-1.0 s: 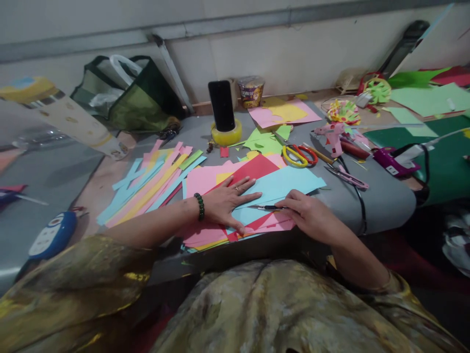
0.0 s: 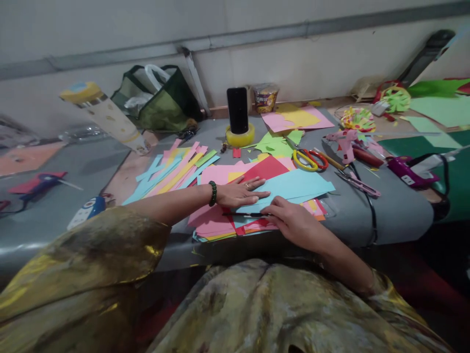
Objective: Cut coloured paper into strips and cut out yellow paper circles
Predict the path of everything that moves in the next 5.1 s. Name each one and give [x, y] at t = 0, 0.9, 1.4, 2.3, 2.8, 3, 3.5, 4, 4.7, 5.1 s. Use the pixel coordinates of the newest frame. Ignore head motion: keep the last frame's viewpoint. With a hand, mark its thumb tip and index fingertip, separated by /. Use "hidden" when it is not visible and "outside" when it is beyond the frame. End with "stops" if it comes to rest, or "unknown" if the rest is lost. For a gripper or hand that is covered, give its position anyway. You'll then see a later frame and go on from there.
slim metal knife: [256, 215] [342, 185] [341, 185] [350, 178] [345, 186] stops
light blue paper sheet: [285, 190] [280, 196] [280, 196] [276, 193] [265, 200] [258, 199] [257, 195] [253, 197] [257, 195] [256, 194]
narrow light blue paper strip: hidden [291, 178] [236, 143] [183, 186] stops
left hand: [260, 203]/[269, 194] [261, 189]/[263, 194] [212, 166]/[213, 175] [256, 219]/[256, 209] [243, 221]/[242, 212] [233, 216]/[237, 215] [226, 203]/[224, 217] [219, 200]/[217, 204] [211, 194]/[208, 192] [208, 194]/[200, 181]
right hand: [272, 216]/[262, 217] [346, 191]/[337, 187] [344, 190]/[338, 190] [352, 188]/[350, 189] [322, 201]/[306, 192] [295, 207]/[283, 198] [284, 198]/[282, 203] [276, 185]/[277, 187] [278, 183]/[287, 190] [279, 186]/[287, 192]

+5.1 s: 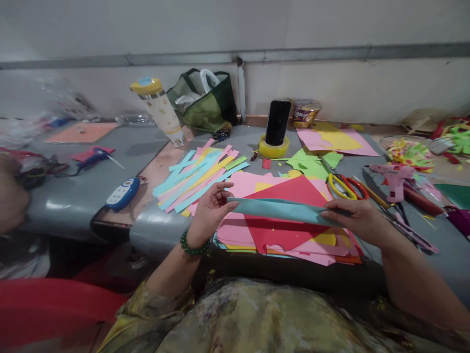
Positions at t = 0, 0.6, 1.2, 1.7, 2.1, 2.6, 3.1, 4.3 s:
light blue paper sheet: [279, 210] [280, 209] [279, 208] [274, 201] [277, 201] [286, 202] [286, 203] [281, 211]
left hand: [241, 202]/[233, 186] [240, 198]/[230, 182] [238, 196]/[229, 178] [232, 199]/[222, 188] [230, 196]/[222, 188] [230, 197]/[215, 188] [231, 197]/[223, 191] [251, 210]/[254, 220]
right hand: [318, 212]/[321, 219] [316, 212]/[320, 219] [318, 212]/[321, 218] [332, 201]/[335, 192] [335, 195]/[339, 196] [334, 196]/[344, 195] [332, 198]/[342, 199] [315, 207]/[313, 190]

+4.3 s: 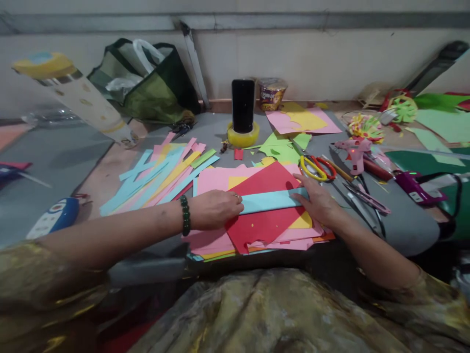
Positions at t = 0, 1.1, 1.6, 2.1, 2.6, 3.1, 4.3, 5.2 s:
slim metal knife: [359, 210] [359, 210] [359, 210] [359, 210] [359, 210] [364, 204] [357, 218] [334, 216]
left hand: [226, 210]/[231, 219] [243, 209]/[266, 210] [211, 231]/[224, 219] [204, 235]/[220, 219] [204, 234]/[219, 219] [265, 215]/[263, 193] [280, 199]/[282, 196] unknown
right hand: [291, 192]/[287, 176] [287, 214]/[285, 217] [310, 211]/[299, 214] [313, 214]/[298, 211] [312, 213]/[299, 211] [359, 207]/[361, 215] [353, 223]/[342, 218] [336, 219]/[325, 215]

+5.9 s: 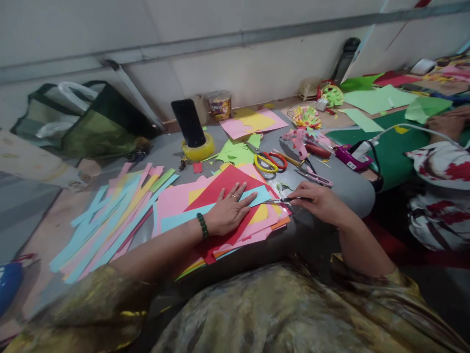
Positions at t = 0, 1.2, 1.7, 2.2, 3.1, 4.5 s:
slim metal knife: [281, 201] [277, 201] [279, 198] [272, 202] [259, 209] [219, 231]
light blue paper sheet: [217, 209] hidden [233, 204] [233, 205] [232, 206] [240, 203]
right hand: [291, 201]/[284, 200] [287, 201]/[281, 201] [283, 198]/[278, 196] [279, 201]/[274, 201] [265, 208]/[260, 208] [221, 233]/[220, 232]

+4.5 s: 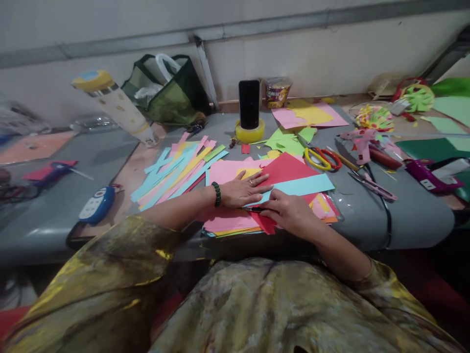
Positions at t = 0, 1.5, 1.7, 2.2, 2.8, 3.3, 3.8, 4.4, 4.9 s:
slim metal knife: [258, 209] [359, 191] stops
light blue paper sheet: [283, 190] [266, 192] [268, 190] [267, 200] [257, 199] [256, 200] [260, 197] [258, 196] [262, 195]
left hand: [264, 199]/[273, 187] [247, 200]/[245, 198] [238, 199]/[246, 199] [251, 207]/[255, 208] [236, 203]/[230, 210] [240, 207]/[229, 203] [227, 198]/[222, 199] [220, 195]/[218, 201] [221, 197]/[212, 197]
right hand: [261, 211]/[259, 211] [289, 198]/[282, 192] [297, 199]/[288, 198] [290, 205]/[283, 208] [285, 199]/[286, 199] [287, 196]/[287, 200] [295, 191]/[295, 196] [295, 193]/[296, 198] [305, 191]/[308, 185]

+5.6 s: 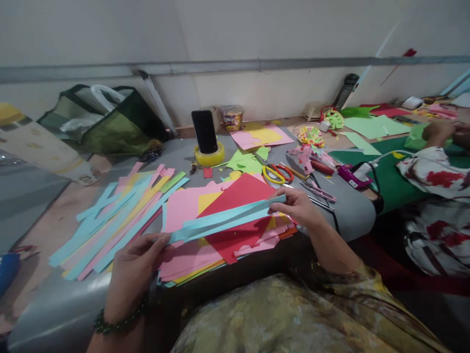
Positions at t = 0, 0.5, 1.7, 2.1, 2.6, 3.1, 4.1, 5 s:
left hand: [179, 237]/[170, 238] [175, 238]/[162, 239] [177, 234]/[176, 237] [176, 234]/[176, 237] [183, 228]/[177, 239] [185, 230]/[180, 237] [205, 239]/[220, 228] [244, 243]/[246, 214]
right hand: [268, 206]/[272, 204] [267, 203]/[270, 194] [274, 195]/[280, 194] [272, 197]/[279, 194] [265, 198]/[269, 201] [267, 201]/[264, 195] [267, 201]/[260, 191] [267, 202]/[260, 190]

